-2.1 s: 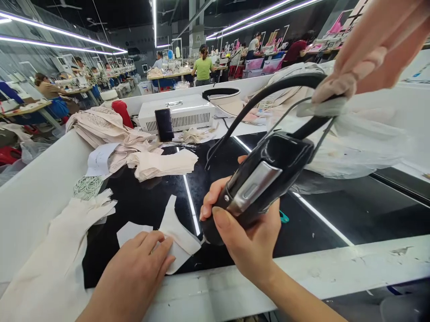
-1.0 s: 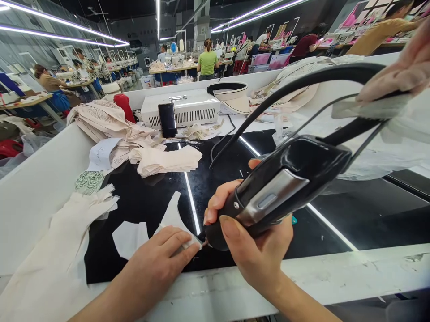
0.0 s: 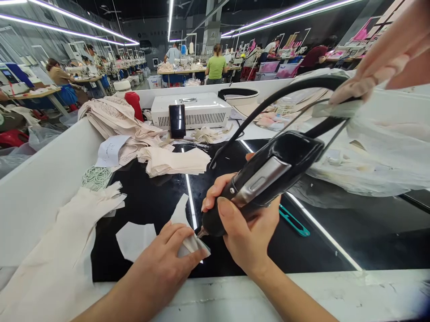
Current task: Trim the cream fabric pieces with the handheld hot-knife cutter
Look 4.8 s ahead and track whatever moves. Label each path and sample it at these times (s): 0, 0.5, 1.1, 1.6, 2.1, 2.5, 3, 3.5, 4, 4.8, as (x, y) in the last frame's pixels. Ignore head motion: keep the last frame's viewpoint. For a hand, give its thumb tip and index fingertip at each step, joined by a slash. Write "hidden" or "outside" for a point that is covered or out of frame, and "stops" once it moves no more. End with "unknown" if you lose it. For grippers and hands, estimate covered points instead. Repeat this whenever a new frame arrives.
black handheld hot-knife cutter: hidden hidden hidden (241, 179) hidden hidden hidden hidden (201, 157) (314, 145)
cream fabric piece: (175, 233) (181, 255) (182, 257) (182, 256) (182, 256) (173, 258) (173, 260) (173, 261) (176, 260) (185, 261)
teal thread snips: (289, 217) (289, 217) (289, 217) (289, 217) (289, 217) (289, 217) (289, 217) (289, 217) (289, 217) (278, 211)
left hand: (187, 253)/(208, 250) (187, 257)/(192, 242) (182, 256)/(195, 246) (180, 255)/(196, 245) (182, 254)/(194, 242) (175, 228)/(185, 229) (172, 238)/(185, 235) (172, 239)/(186, 233) (172, 238)/(185, 234) (194, 242)/(192, 243)
right hand: (217, 191)/(243, 176) (223, 202)/(254, 170) (224, 204)/(246, 192) (212, 193)/(241, 171) (200, 189)/(225, 171) (200, 194)/(232, 167) (201, 193)/(233, 170) (193, 181)/(217, 164) (186, 175)/(209, 158) (250, 196)/(255, 169)

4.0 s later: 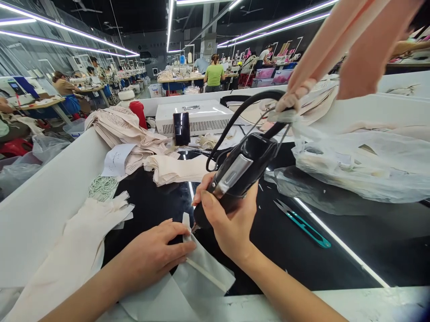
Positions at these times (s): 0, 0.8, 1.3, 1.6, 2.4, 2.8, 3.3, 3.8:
black handheld hot-knife cutter: (235, 177) (313, 155) (365, 162) stops
cream fabric piece: (188, 277) (198, 278) (185, 282) (192, 289) (205, 306) (206, 309) stops
teal thread snips: (303, 224) (298, 222) (295, 221) (319, 244) (266, 292) (261, 296) stops
left hand: (183, 252)/(196, 247) (207, 257)/(204, 258) (197, 246)/(193, 253) (224, 264)/(215, 261) (246, 291)/(237, 292) (250, 292)/(237, 294) (240, 289)/(234, 295) (238, 290)/(231, 296)
right hand: (199, 186)/(222, 169) (263, 205)/(266, 177) (284, 220)/(289, 224) (307, 238)/(320, 249) (258, 286)/(243, 292) (248, 286)/(240, 300) (240, 280)/(238, 299) (238, 281)/(239, 301)

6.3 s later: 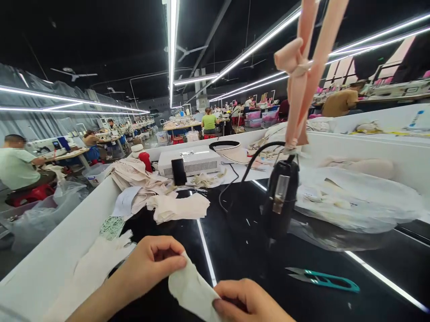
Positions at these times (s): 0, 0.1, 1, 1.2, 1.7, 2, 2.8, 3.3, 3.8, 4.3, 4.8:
cream fabric piece: (193, 290) (191, 271) (175, 206) (170, 206) (174, 206) (180, 208) (179, 207) (176, 207) stops
cream fabric piece: (91, 268) (91, 268) (91, 268) (91, 268) (91, 268) (91, 268) (91, 268) (91, 268) outside outside (104, 304)
left hand: (189, 261)/(186, 267) (175, 239)/(172, 244) (159, 204)/(164, 208) (165, 200)/(170, 200) (172, 210)/(174, 200) (174, 213)/(173, 200) (175, 214)/(174, 199) (126, 217)/(124, 219) (101, 261)/(98, 264) (104, 254)/(102, 263) (142, 257)/(137, 273)
right hand: (208, 291)/(208, 308) (207, 274)/(206, 287) (197, 201)/(193, 200) (189, 205)/(184, 201) (177, 213)/(178, 207) (189, 204)/(191, 201) (198, 210)/(190, 208) (194, 234)/(185, 235) (190, 256)/(183, 258) (189, 262)/(178, 268) (146, 282)/(140, 286)

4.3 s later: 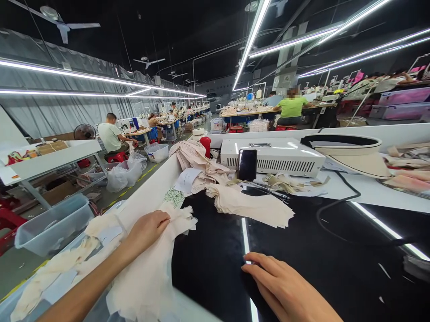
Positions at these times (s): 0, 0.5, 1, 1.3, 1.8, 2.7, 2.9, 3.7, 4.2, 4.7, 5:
black handheld hot-knife cutter: hidden hidden hidden hidden hidden outside (405, 234) (376, 228) stops
cream fabric piece: (149, 259) (208, 282) (218, 300) (232, 311) outside outside stops
left hand: (169, 220)/(167, 226) (214, 242)/(204, 253) (237, 256)/(210, 268) (247, 262)/(229, 282) (279, 310)/(288, 320) outside outside outside outside outside outside
right hand: (259, 273)/(240, 270) (224, 271)/(204, 266) (224, 320)/outside outside unknown

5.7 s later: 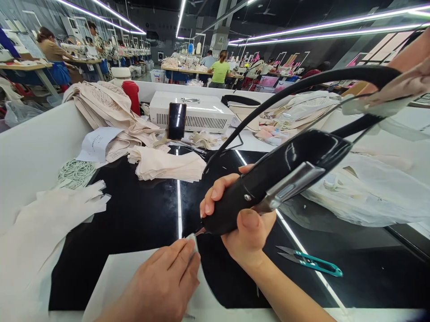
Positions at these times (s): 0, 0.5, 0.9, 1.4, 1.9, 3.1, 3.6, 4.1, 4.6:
black handheld hot-knife cutter: (274, 182) (270, 184) (271, 184) (263, 186) (261, 186) (332, 223) (331, 226) (321, 222) (316, 221)
cream fabric piece: (142, 281) (142, 281) (142, 282) (141, 281) (141, 282) (138, 255) stops
left hand: (194, 271)/(198, 254) (194, 270)/(197, 254) (193, 272)/(197, 254) (195, 272)/(196, 255) (193, 271)/(196, 256) (201, 288)/(199, 268) (196, 283)/(197, 264) (194, 282)/(197, 263) (194, 281)/(195, 261)
right hand: (241, 208)/(243, 187) (235, 206)/(240, 185) (233, 208)/(239, 185) (226, 211)/(227, 176) (224, 207)/(227, 179) (308, 275)/(283, 216) (305, 277)/(275, 212) (291, 270)/(272, 206) (280, 266)/(268, 205)

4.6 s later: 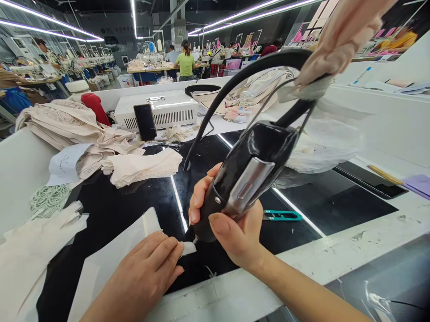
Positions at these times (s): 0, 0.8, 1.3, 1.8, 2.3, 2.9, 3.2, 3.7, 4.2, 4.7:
black handheld hot-knife cutter: (244, 179) (248, 178) (256, 187) (260, 185) (251, 174) (215, 177) (235, 176) (236, 177) (225, 187) (243, 185)
left hand: (181, 263)/(183, 246) (181, 263)/(183, 247) (181, 262)/(183, 247) (171, 250)/(177, 252) stops
right hand: (197, 220)/(210, 177) (204, 218)/(212, 180) (213, 227)/(222, 192) (214, 222)/(224, 196) (206, 212)/(216, 174) (175, 202)/(194, 178) (192, 206)/(207, 173) (193, 204)/(207, 175) (183, 217)/(197, 188) (201, 211)/(211, 179)

